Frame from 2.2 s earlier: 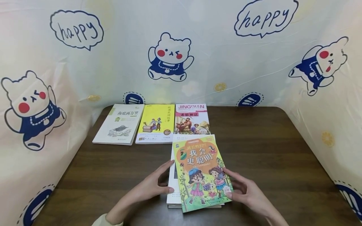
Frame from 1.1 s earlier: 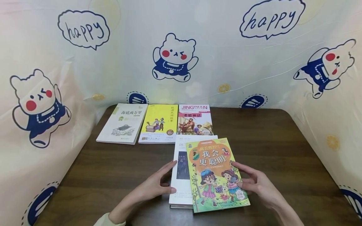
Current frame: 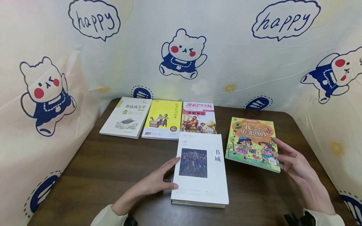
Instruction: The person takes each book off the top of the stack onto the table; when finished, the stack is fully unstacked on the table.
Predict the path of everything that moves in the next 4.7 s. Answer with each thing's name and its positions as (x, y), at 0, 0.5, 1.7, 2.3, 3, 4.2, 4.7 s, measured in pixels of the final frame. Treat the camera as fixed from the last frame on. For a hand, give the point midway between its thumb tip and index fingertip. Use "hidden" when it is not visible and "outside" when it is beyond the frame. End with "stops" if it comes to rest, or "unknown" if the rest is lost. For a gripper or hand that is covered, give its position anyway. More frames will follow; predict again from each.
orange and green cartoon book: (252, 143) (252, 132) (232, 123) stops
right hand: (269, 145) (264, 130) (242, 125) (246, 125) (245, 127) (211, 165) (210, 167)

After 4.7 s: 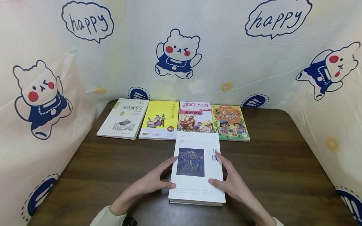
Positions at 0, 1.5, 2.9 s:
white book with dark picture: (197, 165) (205, 168) (240, 157)
right hand: (206, 166) (217, 168) (257, 163)

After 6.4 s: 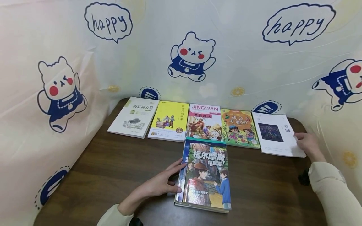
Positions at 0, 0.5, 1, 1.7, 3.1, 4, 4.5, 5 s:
Sherlock Holmes illustrated book: (207, 175) (207, 175) (207, 175) (207, 175) (208, 174) (215, 177) (216, 179) (227, 180)
right hand: (294, 139) (296, 137) (279, 139) (246, 149) (216, 173) (224, 173) (226, 175) (238, 178)

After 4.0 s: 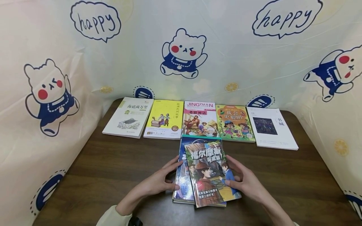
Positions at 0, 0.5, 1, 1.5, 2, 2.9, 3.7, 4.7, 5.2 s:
Sherlock Holmes illustrated book: (212, 173) (212, 174) (223, 175) (235, 174) (262, 166) (288, 173) stops
right hand: (220, 168) (222, 170) (234, 173) (248, 173) (276, 169) (304, 174) (302, 178) (299, 175) (304, 178)

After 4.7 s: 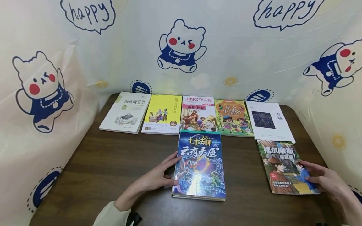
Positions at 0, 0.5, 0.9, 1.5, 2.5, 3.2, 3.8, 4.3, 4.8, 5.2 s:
blue fantasy book: (199, 164) (199, 164) (199, 164) (199, 164) (199, 164) (202, 167) (205, 165) (213, 169) (228, 172) (247, 166)
right hand: (297, 169) (301, 173) (300, 173) (299, 172) (230, 155) (210, 162) (212, 162) (221, 165) (241, 166) (263, 163)

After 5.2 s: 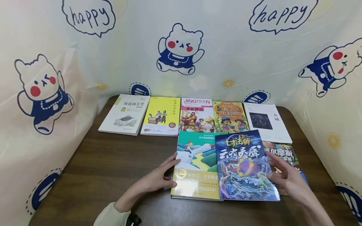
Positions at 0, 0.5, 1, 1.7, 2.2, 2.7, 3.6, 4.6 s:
blue fantasy book: (244, 164) (252, 166) (246, 166) (243, 164) stops
left hand: (174, 172) (174, 172) (174, 171) (174, 171) (174, 172) (174, 172) (177, 169) (176, 164)
right hand: (261, 163) (267, 164) (258, 164) (252, 165) (254, 166) (244, 164) (211, 173) (206, 174)

